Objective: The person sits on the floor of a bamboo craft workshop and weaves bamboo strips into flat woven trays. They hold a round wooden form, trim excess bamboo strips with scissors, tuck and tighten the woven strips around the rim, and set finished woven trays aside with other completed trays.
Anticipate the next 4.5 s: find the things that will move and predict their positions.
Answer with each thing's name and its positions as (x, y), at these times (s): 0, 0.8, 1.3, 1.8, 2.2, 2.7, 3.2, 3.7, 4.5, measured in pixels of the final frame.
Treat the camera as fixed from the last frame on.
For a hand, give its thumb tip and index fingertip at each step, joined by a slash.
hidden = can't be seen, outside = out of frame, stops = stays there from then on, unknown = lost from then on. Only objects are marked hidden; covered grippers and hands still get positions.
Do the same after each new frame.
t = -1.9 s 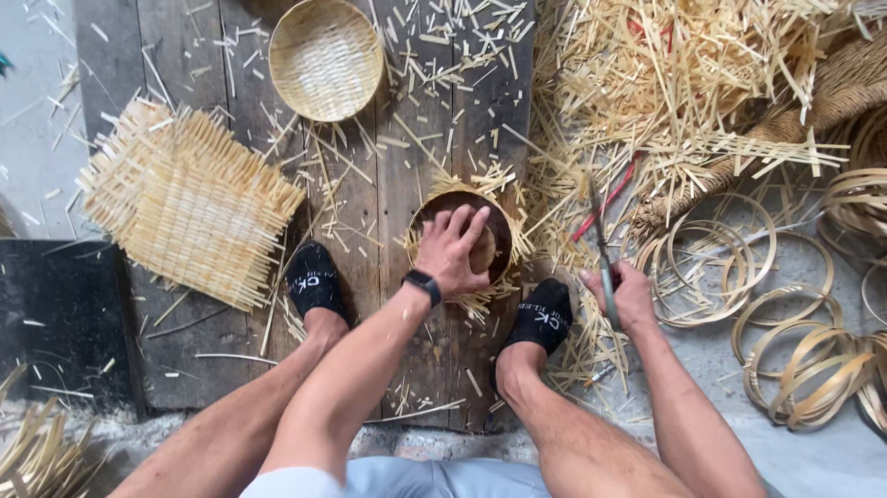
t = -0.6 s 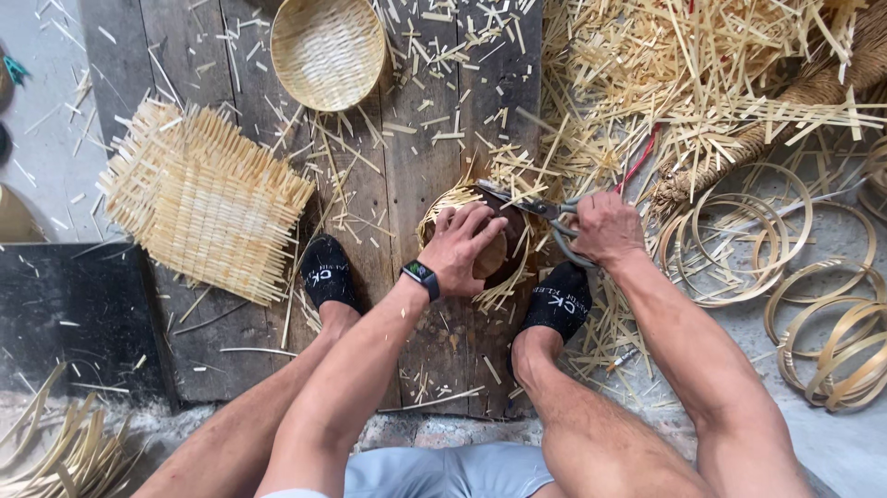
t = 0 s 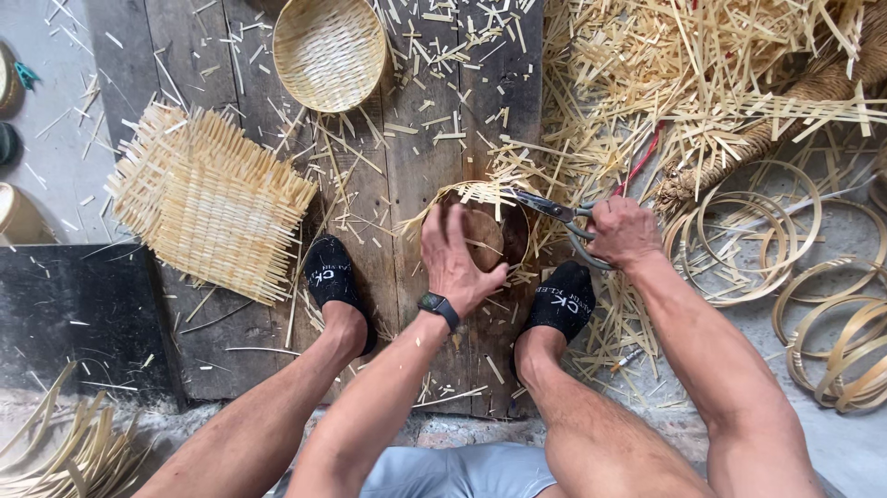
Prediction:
large metal scissors: (565, 217) (538, 204) (539, 208) (552, 212) (536, 212) (542, 212) (548, 212) (549, 209) (637, 186)
left hand: (499, 268)/(452, 205) (492, 274)/(469, 202) (471, 281)/(492, 210) (495, 276)/(485, 202) (475, 290)/(506, 221) (496, 281)/(493, 207) (493, 275)/(494, 208) (466, 290)/(506, 238) (480, 191)/(474, 188)
right hand: (589, 220)/(603, 217) (578, 217)/(592, 210) (585, 224)/(593, 215) (582, 213)/(592, 211) (576, 227)/(586, 208) (581, 215)/(589, 212) (581, 215)/(595, 215) (583, 211)/(599, 216) (529, 237)/(536, 233)

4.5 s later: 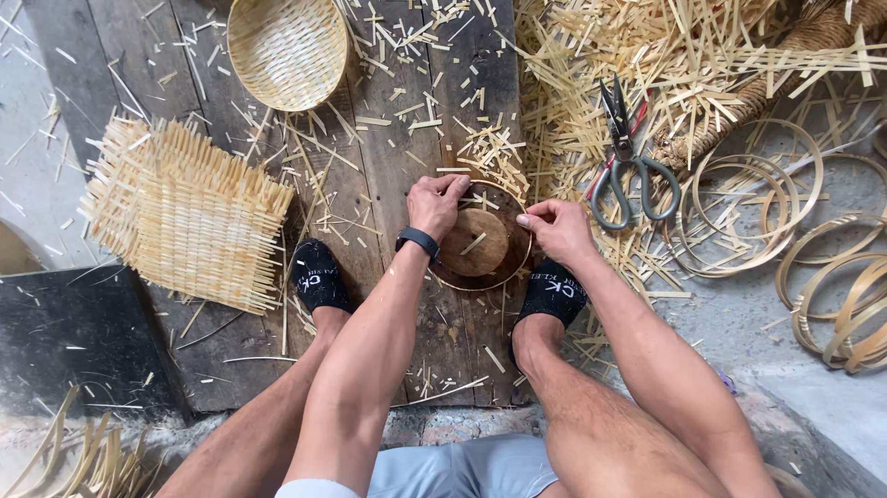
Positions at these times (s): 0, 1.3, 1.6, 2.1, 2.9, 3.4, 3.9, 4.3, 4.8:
round dark wooden form: (477, 238) (472, 214) (472, 213) (501, 217) (553, 244) (554, 250) (556, 259) (503, 217) (514, 200)
round woven bamboo tray: (477, 235) (471, 218) (470, 217) (478, 207) (425, 204) (363, 87) (288, 39) stops
woven bamboo mat (tray base): (205, 221) (205, 221) (205, 221) (205, 221) (205, 221) (205, 221) (205, 221) (205, 221) (217, 204)
left hand: (465, 177)/(459, 173) (452, 251)/(455, 248) (454, 245)/(454, 243) (483, 229)/(462, 181) (396, 248)/(378, 223) (364, 155)/(382, 136) (334, 104)/(340, 86) (325, 201)/(250, 150) (262, 237)/(260, 240)
right hand: (520, 220)/(528, 214) (526, 230)/(526, 230) (524, 227)/(526, 227) (483, 232)/(513, 201) (588, 257)/(565, 250) (587, 269)/(564, 256) (588, 273)/(566, 257) (565, 246)/(526, 211) (570, 214)/(551, 218)

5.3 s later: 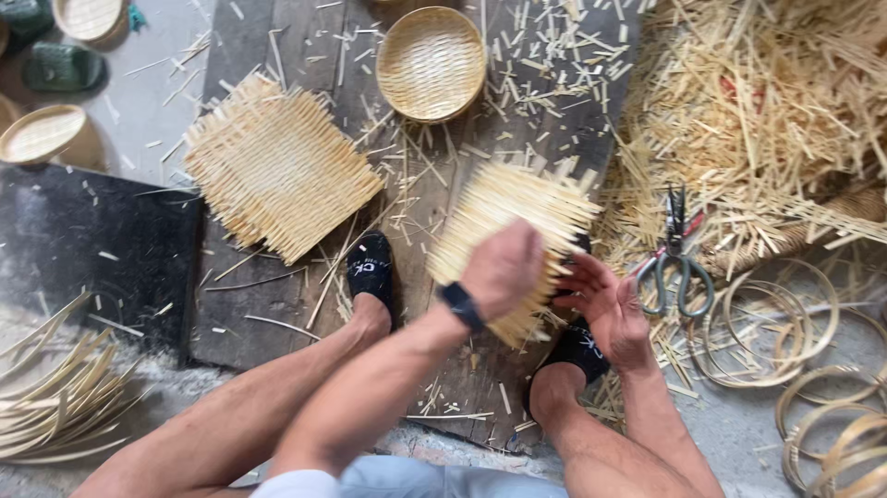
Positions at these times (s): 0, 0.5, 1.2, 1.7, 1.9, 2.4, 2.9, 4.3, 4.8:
woven bamboo mat (tray base): (510, 246) (533, 253) (530, 250) (516, 245) (522, 246) (538, 247) stops
thin bamboo hoop: hidden hidden hidden (746, 331) (771, 318) (638, 333) (594, 394) (539, 242) (531, 248)
left hand: (534, 241)/(530, 248) (481, 241)/(469, 232) (499, 306)/(545, 255) (487, 301)/(533, 251) (491, 304)/(537, 247) (617, 254)/(630, 261) (554, 219)/(534, 289) (487, 206)/(484, 204) (481, 230)/(479, 216)
right hand: (626, 282)/(581, 266) (577, 270)/(584, 264) (571, 267)/(579, 264) (693, 323)/(722, 319) (732, 336)/(733, 335) (705, 320)/(726, 278) (560, 302)/(565, 291) (598, 247)/(602, 242) (585, 258)/(590, 252)

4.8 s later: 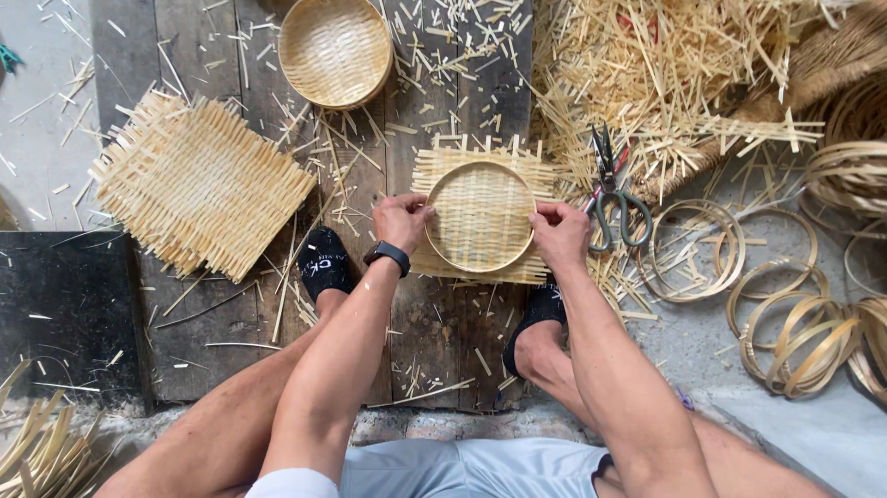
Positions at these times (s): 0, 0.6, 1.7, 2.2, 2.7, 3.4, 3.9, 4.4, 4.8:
large metal scissors: (610, 191) (610, 191) (610, 191) (610, 191) (610, 191) (599, 191) (602, 231) (538, 239) (544, 221)
left hand: (429, 208)/(424, 196) (425, 207)/(419, 199) (472, 180)/(473, 160) (479, 175)/(479, 174) (469, 169)/(465, 177) (458, 271)/(481, 254) (493, 244)/(487, 181) (511, 239)/(457, 187) (507, 249)/(466, 188)
right hand: (532, 214)/(536, 207) (527, 204)/(533, 200) (456, 281)/(465, 211) (471, 234)/(475, 203) (509, 159)/(502, 162) (593, 234)/(618, 213) (583, 271)/(603, 263) (538, 266)/(572, 255) (562, 243)/(584, 232)

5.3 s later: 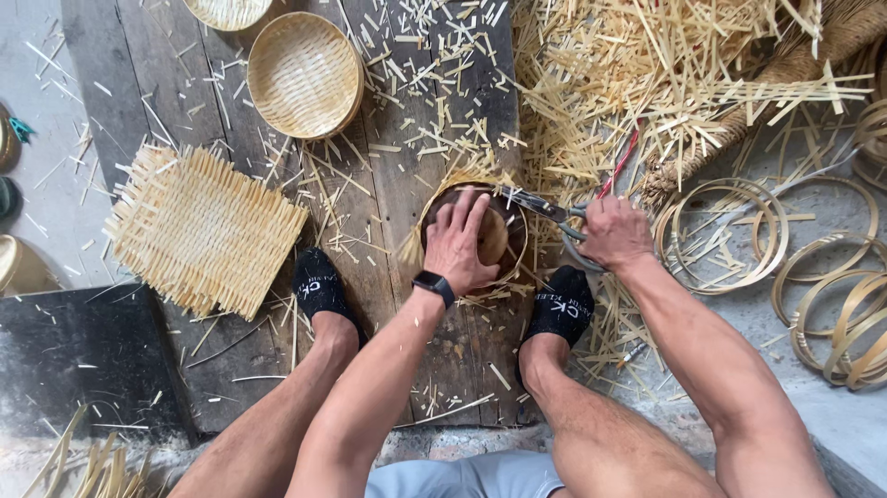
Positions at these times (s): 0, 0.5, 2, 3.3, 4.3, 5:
large metal scissors: (557, 216) (565, 212) (540, 209) (537, 205) (623, 176) (623, 179)
round dark wooden form: (477, 232) (476, 233) (474, 246) (471, 242) (473, 247) (484, 250)
woven bamboo mat (tray base): (474, 231) (474, 230) (473, 244) (470, 242) (473, 244) (484, 248)
left hand: (502, 267)/(477, 186) (503, 260)/(474, 192) (479, 284)/(513, 232) (475, 276)/(492, 216) (454, 199)/(446, 195) (429, 221)/(426, 238)
right hand: (587, 218)/(600, 221) (589, 217)/(600, 212) (589, 207)/(591, 213) (575, 202)/(586, 210) (590, 233)/(615, 209) (533, 252)/(542, 244)

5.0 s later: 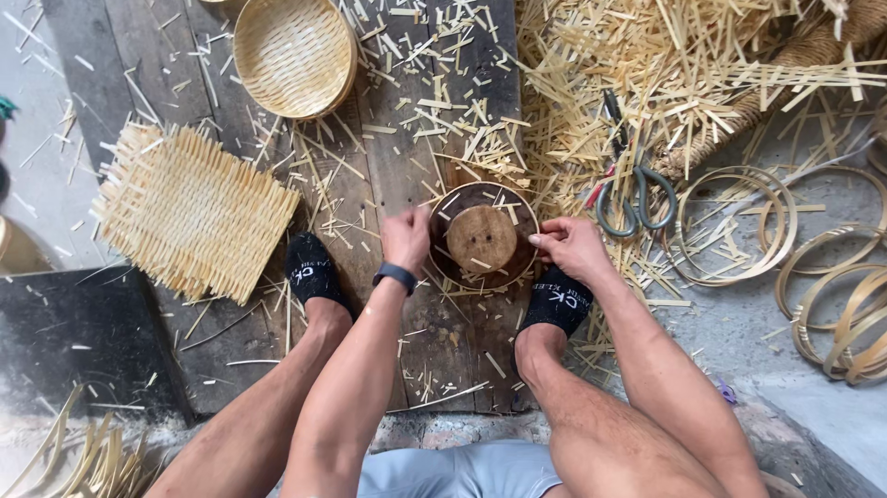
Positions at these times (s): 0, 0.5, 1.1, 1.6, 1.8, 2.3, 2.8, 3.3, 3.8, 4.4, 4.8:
round dark wooden form: (482, 237) (482, 229) (481, 213) (516, 219) (524, 234) (589, 255) (605, 276) (656, 302) (500, 220) (477, 208) (477, 208)
woven bamboo mat (tray base): (482, 235) (483, 231) (477, 215) (500, 199) (463, 203) (305, 51) (316, 45) outside hidden hidden hidden
woven bamboo mat: (195, 212) (195, 212) (195, 212) (195, 212) (195, 212) (195, 212) (195, 212) (195, 212) (195, 212) (197, 209) (344, 159)
left hand: (426, 206)/(424, 224) (432, 228)/(426, 224) (455, 245)/(454, 235) (495, 220)/(486, 190) (420, 172)/(432, 173) (300, 96)/(303, 102) (323, 94)/(319, 88) outside (453, 203)/(454, 189) (279, 238)/(266, 228) (392, 238)/(402, 210)
right hand: (532, 239)/(541, 231) (534, 234)/(531, 231) (518, 238)/(524, 236) (498, 248)/(530, 205) (552, 259)/(538, 217) (622, 278)/(602, 252) (641, 299)/(621, 268) (684, 316)/(658, 288) (555, 209)/(527, 205) (548, 240)/(539, 238) (562, 210)/(538, 213)

